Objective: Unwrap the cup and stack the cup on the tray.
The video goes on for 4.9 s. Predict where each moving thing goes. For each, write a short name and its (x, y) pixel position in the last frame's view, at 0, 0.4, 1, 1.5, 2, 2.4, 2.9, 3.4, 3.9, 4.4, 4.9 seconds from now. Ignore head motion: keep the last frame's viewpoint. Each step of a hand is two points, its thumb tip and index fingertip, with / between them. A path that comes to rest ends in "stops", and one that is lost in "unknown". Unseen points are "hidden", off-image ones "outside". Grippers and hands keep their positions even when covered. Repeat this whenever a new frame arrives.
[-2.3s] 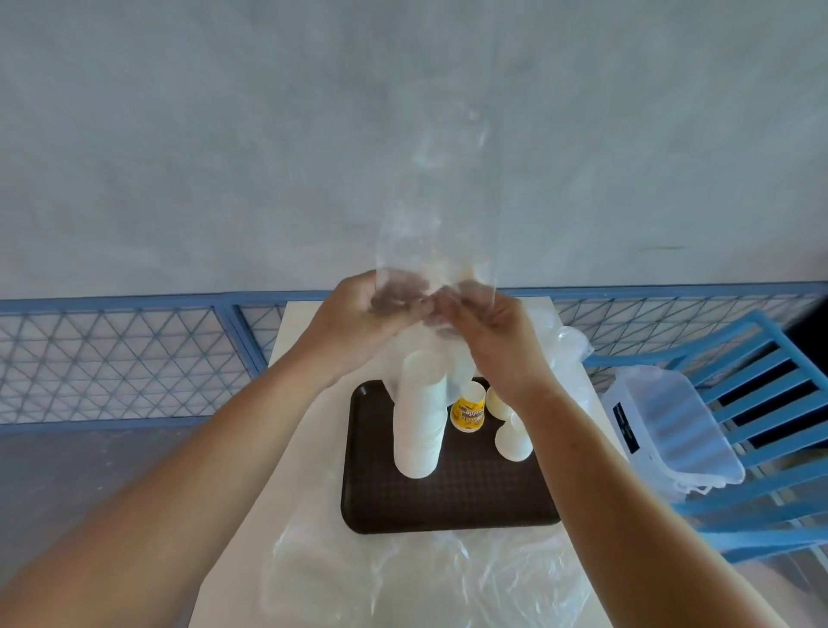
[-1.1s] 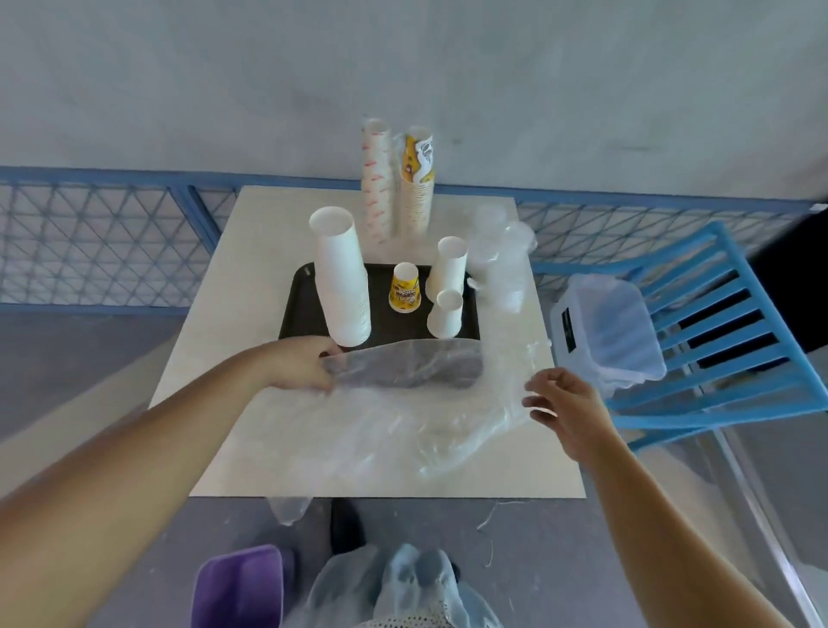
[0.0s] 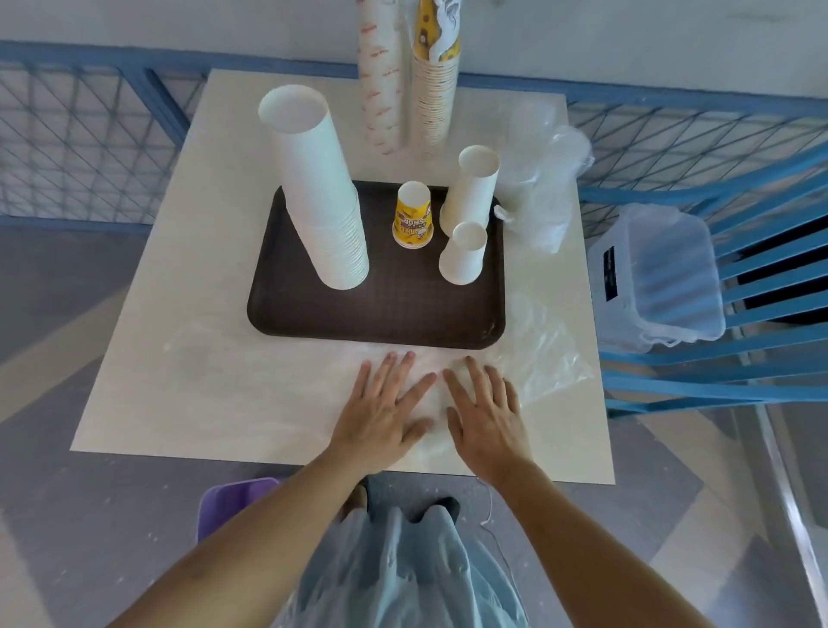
tall stack of white paper cups: (318, 194) (318, 194) (318, 194) (318, 194) (333, 174) (337, 172) (326, 142) (326, 121) (324, 119) (322, 95) (315, 82)
left hand: (432, 418)/(430, 370) (356, 393)/(341, 352) (313, 386)/(288, 349) (317, 289)/(264, 226) (354, 265)/(331, 218) (361, 261)/(331, 220) (347, 252)/(315, 205) (328, 251)/(301, 192) (315, 243)/(285, 186) (311, 236)/(283, 177) (303, 234)/(277, 174)
right hand: (453, 413)/(453, 375) (460, 411)/(458, 371) (469, 411)/(459, 375) (353, 262)/(393, 206) (296, 166)/(348, 125) (301, 163)/(355, 120) (269, 103)/(342, 80) (273, 49)/(353, 45) (301, 60)/(369, 47) (281, 9)/(361, 5) outside

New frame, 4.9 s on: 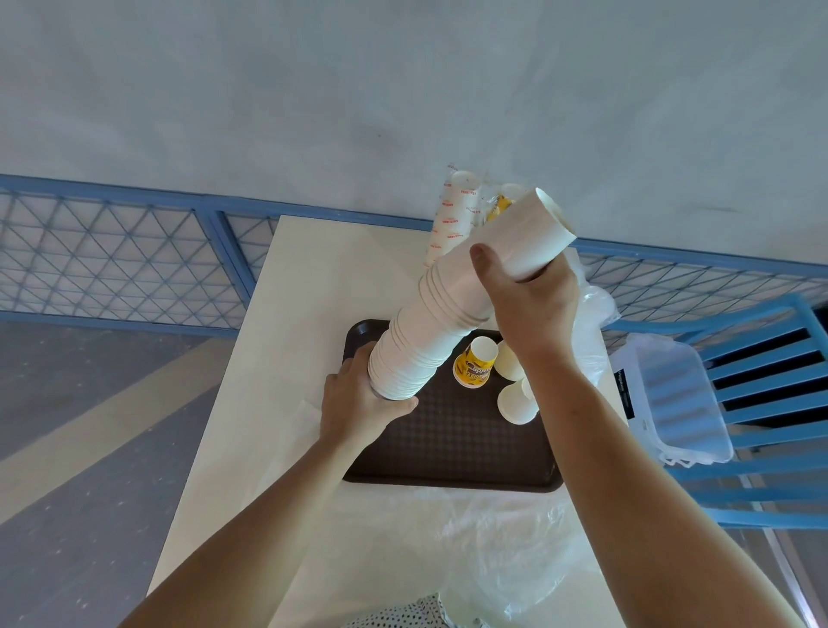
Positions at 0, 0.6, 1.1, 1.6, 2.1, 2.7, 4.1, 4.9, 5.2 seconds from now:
tall stack of white paper cups: (455, 300) (437, 336) (470, 336) (471, 324) (455, 329) (451, 329) (507, 314) (509, 343) (487, 339)
short stack of white paper cups: (502, 256) (568, 270) (604, 272) (646, 292) (561, 305) (524, 333) hidden (579, 337) (579, 337)
left hand: (414, 402)/(388, 346) (435, 410)/(402, 350) (474, 412)/(440, 356) (505, 407)/(457, 353) (500, 408)/(442, 361) (489, 408)/(439, 361) (513, 402)/(464, 354) stops
right hand: (476, 248)/(511, 254) (576, 240)/(566, 259) (621, 250)/(597, 267) (648, 276)/(640, 290) (544, 315)/(575, 291) (515, 347)/(539, 313) (512, 310)/(529, 267) (573, 243)/(578, 246) (604, 241)/(588, 251)

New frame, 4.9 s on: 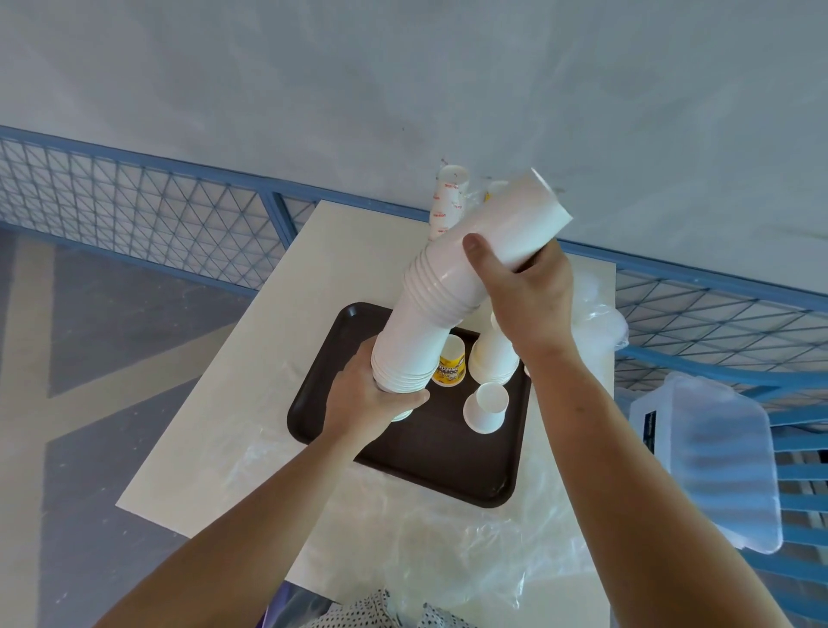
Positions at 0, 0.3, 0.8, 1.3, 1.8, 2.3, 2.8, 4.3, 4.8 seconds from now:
tall stack of white paper cups: (417, 334) (419, 331) (421, 327) (419, 325) (424, 328) (425, 325) (430, 321) (425, 333) (422, 328)
short stack of white paper cups: (488, 246) (525, 258) (587, 263) (531, 293) (510, 326) stops
short stack of white paper cups: hidden hidden hidden hidden hidden hidden hidden (541, 255) (571, 258)
left hand: (425, 398)/(392, 337) (430, 399)/(397, 338) (433, 398)/(400, 338) stops
right hand: (470, 237)/(498, 244) (520, 241)/(519, 252) (564, 254)/(590, 261) (498, 306)/(548, 281) (480, 341)/(527, 313) (523, 309)/(555, 283) (412, 320)/(449, 282) (528, 242)/(535, 249) (544, 257)/(586, 255)

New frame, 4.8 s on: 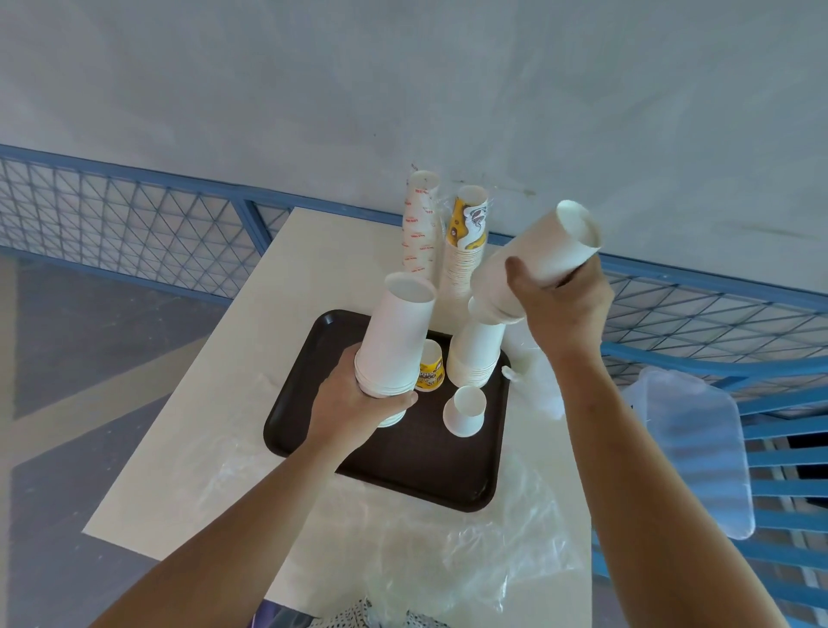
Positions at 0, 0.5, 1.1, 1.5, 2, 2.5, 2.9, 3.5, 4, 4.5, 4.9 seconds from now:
tall stack of white paper cups: (395, 335) (395, 334) (409, 330) (401, 330) (403, 325) (401, 352) (403, 351) (397, 341) (399, 339) (398, 338) (414, 340)
short stack of white paper cups: (536, 262) (482, 323) (489, 325) (489, 325) (489, 325) (489, 325) (489, 325) (489, 325) hidden hidden hidden
short stack of white paper cups: hidden hidden hidden hidden hidden (438, 290) (486, 284) (568, 260) (500, 312) stops
left hand: (413, 399)/(377, 346) (416, 399)/(378, 344) (429, 400)/(394, 343) (428, 403)/(386, 348) (423, 400)/(387, 348) (421, 404)/(386, 353) (420, 405)/(387, 354) (420, 401)/(381, 351) (422, 401)/(382, 349) (421, 398)/(378, 346) (432, 403)/(396, 352)
right hand: (511, 261)/(553, 258) (459, 335)/(502, 304) (411, 337)/(435, 297) (377, 338)/(417, 300) (383, 324)/(426, 292) (411, 287)/(452, 275) (459, 273)/(478, 274) (523, 262)/(566, 254) (462, 326)/(515, 292) (477, 330)/(523, 299) (407, 353)/(442, 314)

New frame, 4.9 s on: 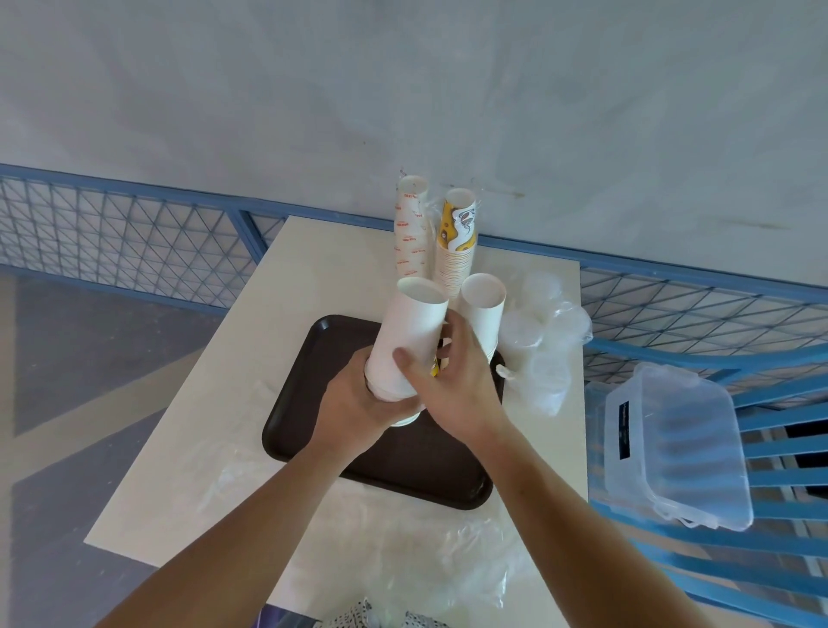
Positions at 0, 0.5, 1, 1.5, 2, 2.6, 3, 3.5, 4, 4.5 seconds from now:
tall stack of white paper cups: (405, 339) (410, 335) (412, 354) (401, 344) (390, 331) (387, 308) (450, 229) (491, 283) (482, 301) (486, 290)
short stack of white paper cups: hidden hidden (432, 308) (502, 252) (500, 270) (479, 304) (489, 301) hidden hidden hidden
left hand: (425, 400)/(389, 352) (427, 409)/(390, 339) (421, 409)/(399, 365) (417, 402)/(390, 353) (417, 386)/(380, 340) (424, 365)/(392, 319) (484, 296)/(452, 245) (509, 336)/(483, 285) (483, 355)/(459, 287) (352, 307)/(343, 274)
right hand: (398, 351)/(431, 313) (393, 339)/(432, 311) (409, 321)/(448, 302) (477, 255)/(501, 261) (470, 294)/(519, 266) (452, 334)/(499, 290) (522, 347)/(526, 334) (536, 370)/(535, 369) (483, 360)/(480, 354) (364, 294)/(392, 268)

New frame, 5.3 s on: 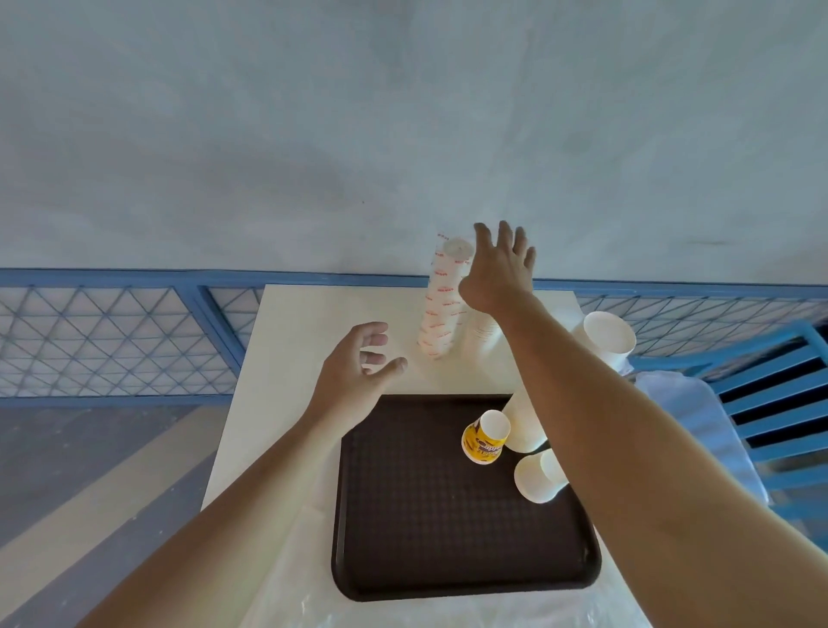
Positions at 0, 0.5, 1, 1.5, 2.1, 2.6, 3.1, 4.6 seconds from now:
wrapped stack of yellow printed cups: (484, 317) (490, 309) (483, 337) (474, 341) (452, 369) (421, 456) (428, 474) (430, 487)
left hand: (404, 360)/(386, 326) (416, 366)/(402, 335) (439, 392)/(425, 365) (462, 388)/(433, 365) (453, 421)/(422, 382) (420, 495)/(411, 458) (429, 426)/(425, 425) (449, 448)/(450, 435)
right hand: (471, 283)/(481, 227) (495, 284)/(499, 254) (496, 299)/(511, 279) (488, 304)/(514, 294) (458, 344)/(491, 317) (399, 471)/(440, 422) (453, 430)/(452, 420) (463, 415)/(465, 425)

